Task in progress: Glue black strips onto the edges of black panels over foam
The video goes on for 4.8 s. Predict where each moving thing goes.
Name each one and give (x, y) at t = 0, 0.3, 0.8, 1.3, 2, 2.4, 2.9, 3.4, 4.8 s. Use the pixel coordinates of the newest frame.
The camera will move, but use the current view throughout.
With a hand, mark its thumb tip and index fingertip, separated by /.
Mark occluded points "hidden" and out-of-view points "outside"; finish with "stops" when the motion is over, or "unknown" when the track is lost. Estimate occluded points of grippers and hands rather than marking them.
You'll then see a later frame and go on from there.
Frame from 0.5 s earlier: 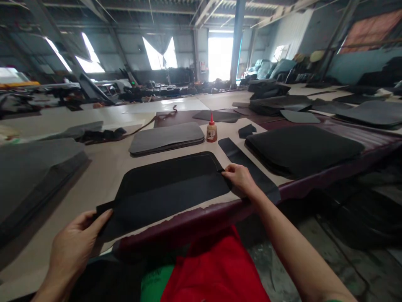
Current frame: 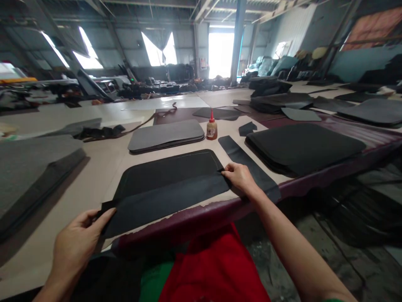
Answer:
black strip: (171, 199) (171, 199) (178, 198) (182, 195) (182, 194) (182, 195) (176, 199) (172, 200) (172, 200)
left hand: (113, 209)/(107, 215) (114, 209)/(108, 214) (102, 207)/(102, 212) (110, 208)/(111, 214) (115, 210)/(110, 217) (104, 213)/(103, 207) (206, 208)/(200, 183) unknown
right hand: (223, 173)/(225, 174) (224, 173)/(227, 166) (224, 174)/(228, 178) (224, 174)/(228, 178) (224, 174)/(228, 177) (223, 175)/(227, 177) (223, 173)/(227, 177) (217, 169)/(216, 165) (226, 166)/(226, 156)

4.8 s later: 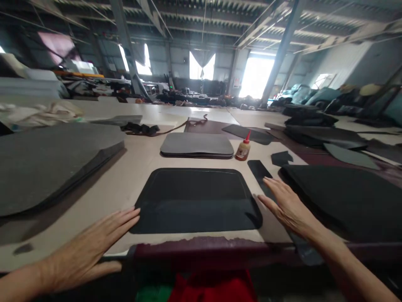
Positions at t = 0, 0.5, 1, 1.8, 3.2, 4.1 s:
glue bottle with red nozzle: (243, 148) (243, 148) (226, 161) (165, 211) (151, 210) (193, 203)
right hand: (261, 197)/(259, 185) (237, 153)/(244, 148) unknown

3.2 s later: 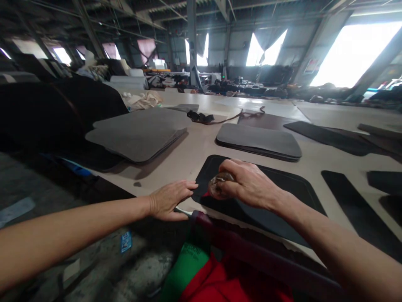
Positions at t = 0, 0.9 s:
glue bottle with red nozzle: (220, 186) (262, 194)
right hand: (224, 182)/(222, 178) (266, 188)/(262, 184)

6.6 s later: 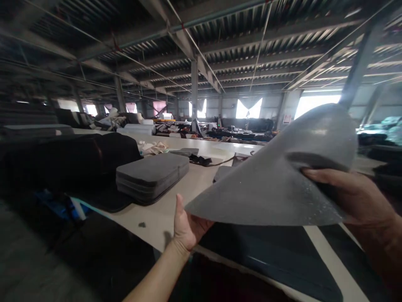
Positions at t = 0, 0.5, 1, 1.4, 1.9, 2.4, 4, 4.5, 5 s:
grey foam sheet: (280, 178) (274, 215) (251, 212) (247, 223) (247, 228) (247, 228) (257, 237) stops
left hand: (182, 194)/(203, 193) (211, 206)/(210, 201) (213, 202)/(210, 196) (212, 210)/(206, 209) (211, 214)/(205, 215) (211, 215)/(204, 214) (201, 218)/(200, 211) (199, 219)/(200, 208) (205, 215)/(206, 217)

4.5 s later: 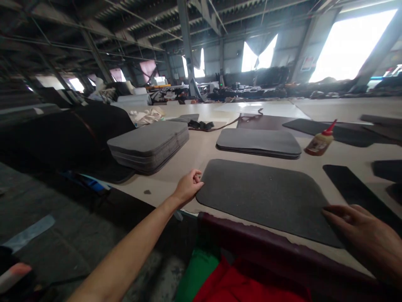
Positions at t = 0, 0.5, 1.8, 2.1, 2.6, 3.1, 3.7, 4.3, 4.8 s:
black rounded panel: hidden hidden hidden hidden hidden hidden hidden (256, 207) (256, 114)
grey foam sheet: (261, 195) (262, 194) (252, 191) (252, 191) (252, 191) (252, 191) (252, 191) (256, 188) (262, 79)
left hand: (201, 183)/(202, 174) (207, 180)/(209, 182) (209, 175)/(203, 165) (267, 183)/(264, 171) (236, 176)/(232, 165) (222, 196)/(222, 182) (219, 223)/(221, 194) (192, 192)/(204, 189) (210, 94)/(208, 99)

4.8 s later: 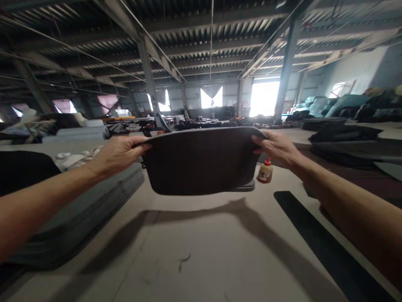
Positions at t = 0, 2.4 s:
grey foam sheet: (202, 130) (215, 174)
right hand: (248, 136)/(245, 139) outside/(391, 238)

